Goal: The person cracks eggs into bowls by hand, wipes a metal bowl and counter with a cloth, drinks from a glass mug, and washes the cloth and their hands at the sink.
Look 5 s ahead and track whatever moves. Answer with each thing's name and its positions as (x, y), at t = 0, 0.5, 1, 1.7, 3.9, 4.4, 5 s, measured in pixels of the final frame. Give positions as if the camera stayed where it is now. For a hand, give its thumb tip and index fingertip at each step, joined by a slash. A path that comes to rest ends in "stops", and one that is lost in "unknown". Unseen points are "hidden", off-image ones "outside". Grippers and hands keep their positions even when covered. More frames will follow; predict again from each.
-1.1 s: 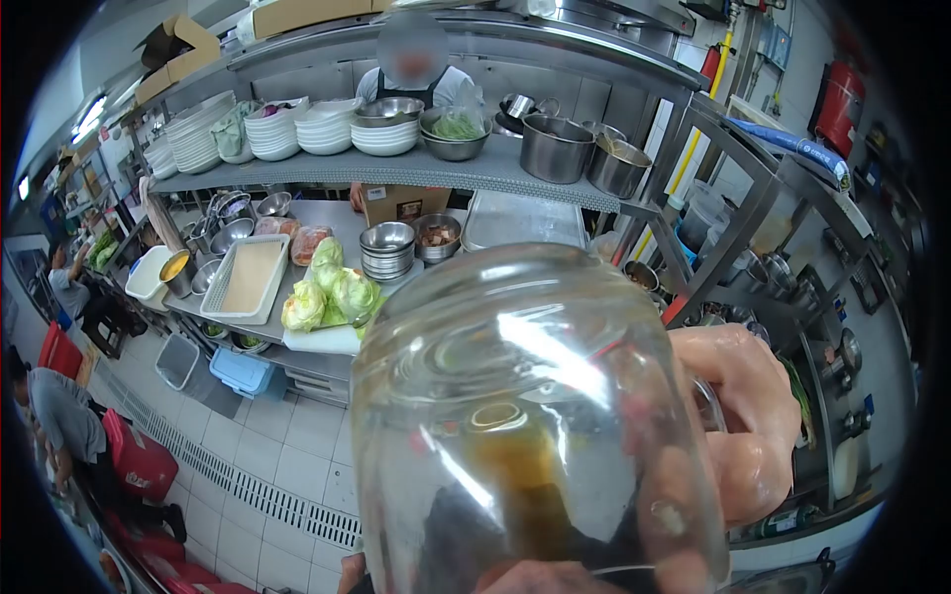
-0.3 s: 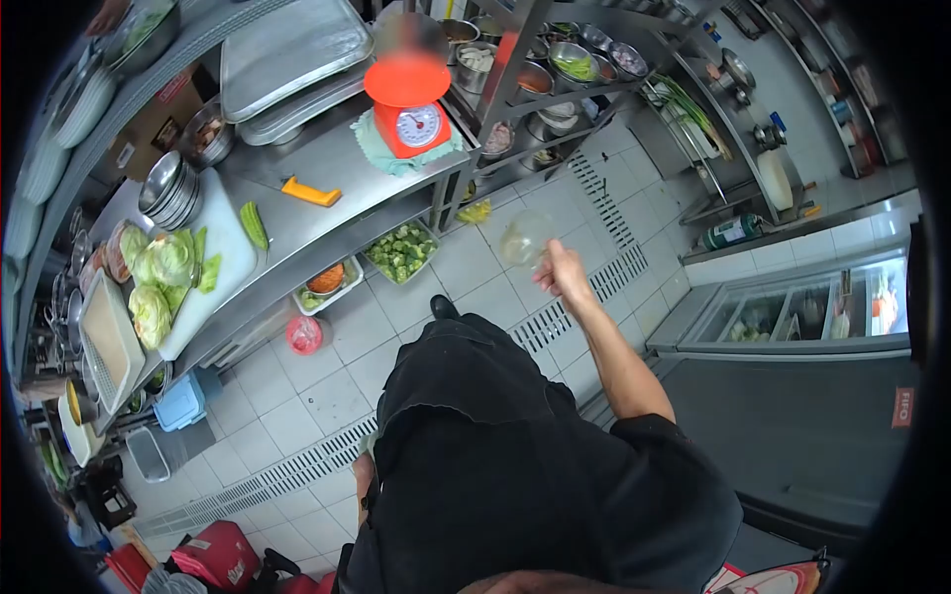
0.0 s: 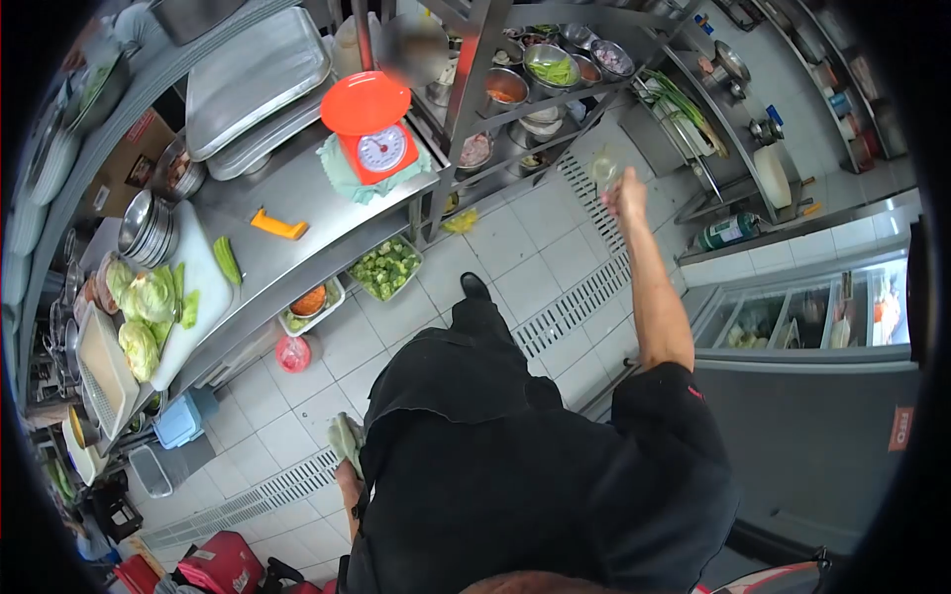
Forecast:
pale green wiping cloth: (345, 441) (418, 422) (493, 400) (429, 389) (333, 185) stops
left hand: (346, 453)/(352, 457) (427, 407)/(423, 414) (488, 394)/(490, 396) (430, 382)/(423, 382) unknown
right hand: (627, 165)/(614, 186) (586, 30)/(584, 39) (568, 37)/(573, 44) (588, 35)/(595, 40) unknown

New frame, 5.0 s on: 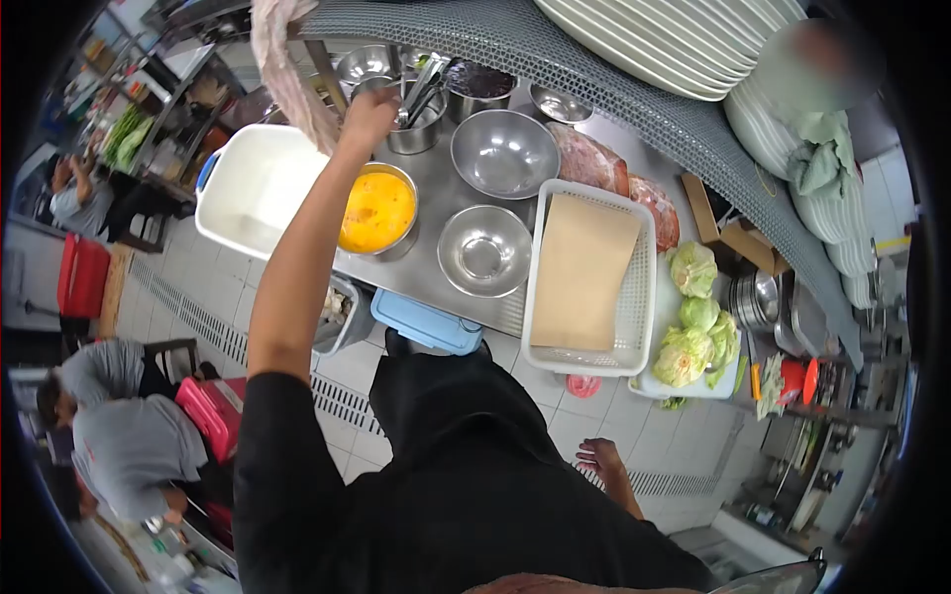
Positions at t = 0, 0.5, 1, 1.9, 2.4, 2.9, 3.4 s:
pale green wiping cloth: (770, 385) (770, 385) (770, 385) (770, 385) (770, 385) (794, 412) (768, 428)
metal fork: hidden hidden (472, 97) (618, 561) (707, 524) (775, 480) (768, 460)
left hand: (397, 98)/(396, 95) (416, 73)/(417, 77) (465, 112)/(442, 117) (720, 494)/(734, 487) (767, 410)/(774, 391) (797, 445)/(799, 423) (776, 446)/(776, 433)
right hand: (586, 443)/(582, 443) (426, 531)/(422, 530) (481, 526)/(475, 525) (605, 568)/(603, 564) (644, 571)/(643, 568) (766, 490)/(765, 489) (767, 468)/(763, 467)

